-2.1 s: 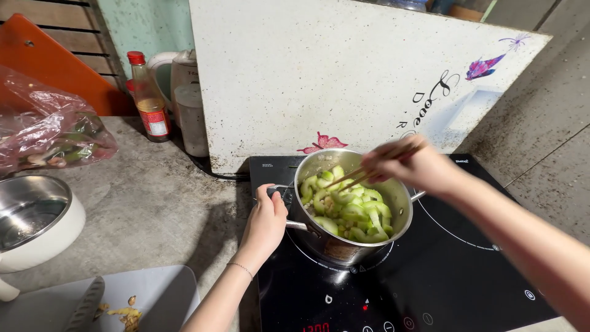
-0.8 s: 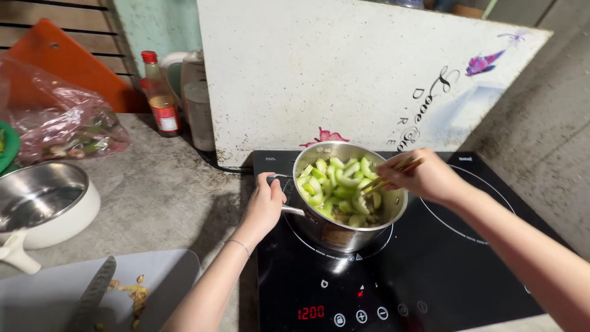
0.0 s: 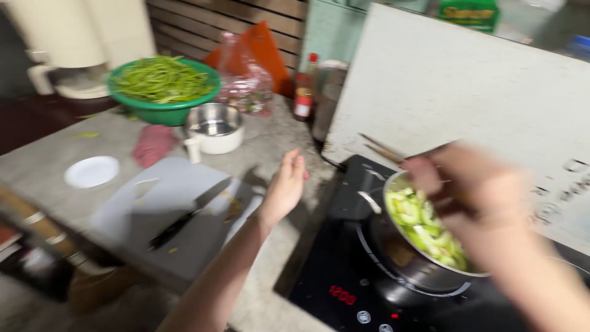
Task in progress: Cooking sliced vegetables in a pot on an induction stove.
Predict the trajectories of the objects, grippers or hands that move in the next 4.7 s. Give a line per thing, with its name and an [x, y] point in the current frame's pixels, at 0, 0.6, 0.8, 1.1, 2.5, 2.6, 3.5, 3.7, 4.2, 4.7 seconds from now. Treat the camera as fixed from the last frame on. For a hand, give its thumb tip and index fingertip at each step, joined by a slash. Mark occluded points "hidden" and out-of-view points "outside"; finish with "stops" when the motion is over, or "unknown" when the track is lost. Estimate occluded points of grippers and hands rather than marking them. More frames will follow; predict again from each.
pair of wooden chopsticks: [398, 159] [252, 240] [253, 237] hidden hidden hidden hidden hidden hidden hidden
left hand: [298, 162]/[297, 154] [77, 213]/[94, 199] [10, 215]/[35, 201] outside unknown
right hand: [414, 189]/[406, 181] [257, 258]/[249, 248] [259, 249]/[250, 233] [18, 203]/[0, 192] unknown

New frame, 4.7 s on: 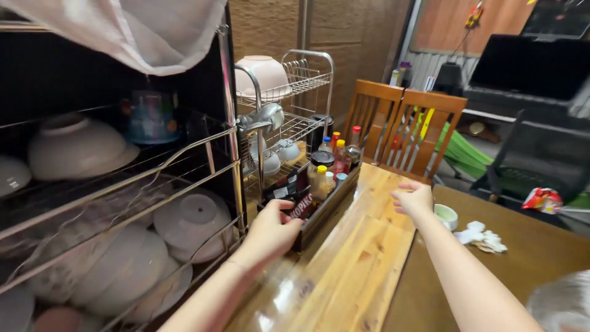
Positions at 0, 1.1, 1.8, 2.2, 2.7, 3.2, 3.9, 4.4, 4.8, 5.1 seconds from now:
tall bottle of dark fish sauce: [353, 150] [353, 150] [359, 135] [372, 159] [340, 177] [321, 232] outside hidden hidden hidden
red bottle cap: [357, 129] [357, 129] [370, 111] [385, 111] [335, 118] [314, 130] hidden hidden hidden hidden
left hand: [299, 220]/[292, 206] [308, 159]/[313, 154] [285, 167]/[291, 161] [284, 166]/[290, 159] [293, 126]/[297, 118] [257, 149]/[256, 128] unknown
right hand: [393, 190]/[401, 183] [353, 167]/[370, 158] [354, 142]/[371, 135] [370, 167]/[383, 151] [340, 185]/[346, 160] [323, 244]/[326, 199] outside unknown

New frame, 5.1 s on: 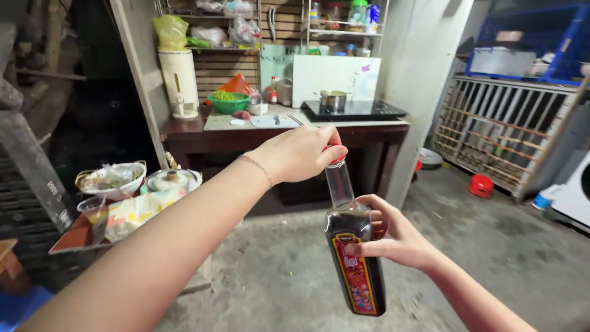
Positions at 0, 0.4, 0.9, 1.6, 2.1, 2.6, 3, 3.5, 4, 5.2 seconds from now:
tall bottle of dark fish sauce: [353, 244] [340, 175] [332, 145] [362, 110] [358, 103] [365, 94] [363, 92] [361, 92] [360, 93] [356, 90]
red bottle cap: [335, 157] [328, 112] [316, 98] [353, 77] [350, 75] [354, 71] [350, 72] [348, 72] [344, 75] [338, 77]
left hand: [339, 150]/[330, 152] [330, 116]/[323, 119] [321, 100]/[312, 111] [353, 78]/[355, 78] [356, 73]/[349, 77] [355, 72]/[355, 73] [353, 72]/[348, 77] [346, 77]/[348, 75] [345, 76]/[340, 81] [340, 78]/[335, 85]
right hand: [352, 253]/[349, 210] [340, 179]/[337, 159] [330, 147]/[331, 132] [357, 110]/[361, 100] [355, 102]/[358, 94] [363, 93]/[363, 89] [362, 92]/[360, 87] [360, 93]/[357, 87] [359, 93]/[356, 87] [353, 91]/[351, 87]

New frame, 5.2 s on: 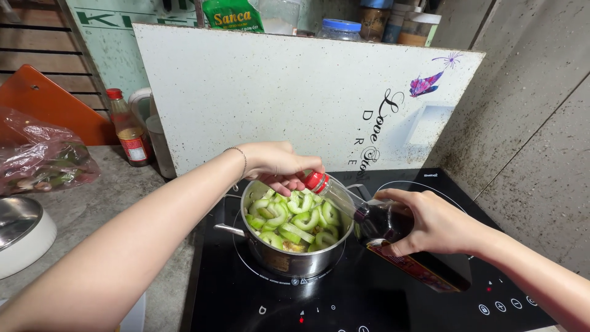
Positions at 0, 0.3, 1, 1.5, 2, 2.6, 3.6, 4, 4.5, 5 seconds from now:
pair of wooden chopsticks: [112, 321] [112, 321] [112, 321] [112, 321] [112, 321] [112, 321] [112, 321] [112, 321] [112, 321] [150, 308]
tall bottle of dark fish sauce: [398, 240] [397, 241] [407, 244] [424, 244] [409, 235] [402, 244] [394, 211] [204, 204] [104, 186] [103, 175]
red bottle cap: [315, 181] [311, 180] [280, 149] [255, 142] [261, 145] [329, 152] [313, 124] [36, 76] [73, 109] [70, 112]
left hand: [325, 171]/[302, 186] [312, 166]/[294, 185] [290, 140]/[286, 144] [259, 131]/[263, 147] [268, 135]/[269, 152] [337, 149]/[330, 149] [306, 107]/[292, 130] outside/[21, 67] outside outside
right hand: [383, 255]/[375, 200] [380, 253]/[372, 199] [386, 252]/[379, 204] [403, 256]/[387, 204] [388, 243]/[379, 192] [404, 245]/[388, 204] [404, 204]/[385, 156] [181, 205]/[180, 143] [83, 189]/[121, 157] [98, 189]/[143, 152]

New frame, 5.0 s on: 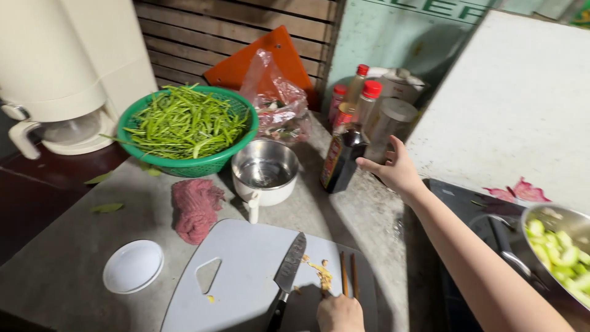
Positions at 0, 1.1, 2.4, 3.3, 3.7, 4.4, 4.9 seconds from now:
pair of wooden chopsticks: [349, 281] outside outside outside outside outside outside
left hand: [348, 312]/[343, 317] outside [486, 225]/[478, 222] [485, 224]/[486, 231] [483, 223]/[480, 224] [482, 223]/[476, 222] [490, 220]/[469, 226]
right hand: [361, 166]/[392, 139] outside outside/[577, 243] outside outside outside outside

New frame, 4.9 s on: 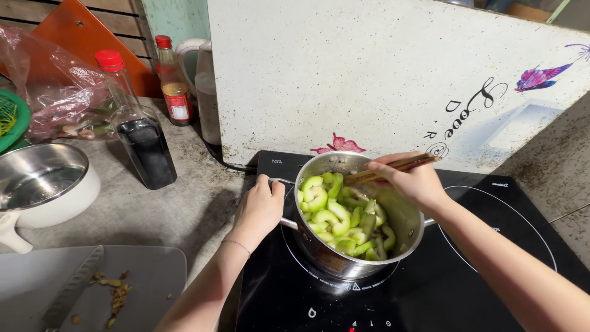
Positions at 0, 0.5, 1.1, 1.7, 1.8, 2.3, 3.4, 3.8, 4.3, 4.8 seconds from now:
pair of wooden chopsticks: [387, 170] [460, 195] [389, 198] [385, 177] [381, 191] [384, 225] [376, 193] [433, 221] [415, 172] [392, 192]
right hand: [374, 168]/[374, 165] [430, 206]/[415, 206] [381, 200]/[370, 192] [369, 182]/[362, 180] [364, 194]/[356, 193] [364, 237]/[357, 241] [363, 200]/[354, 206] [406, 238]/[393, 235] [402, 170]/[395, 167] [368, 193]/[368, 194]

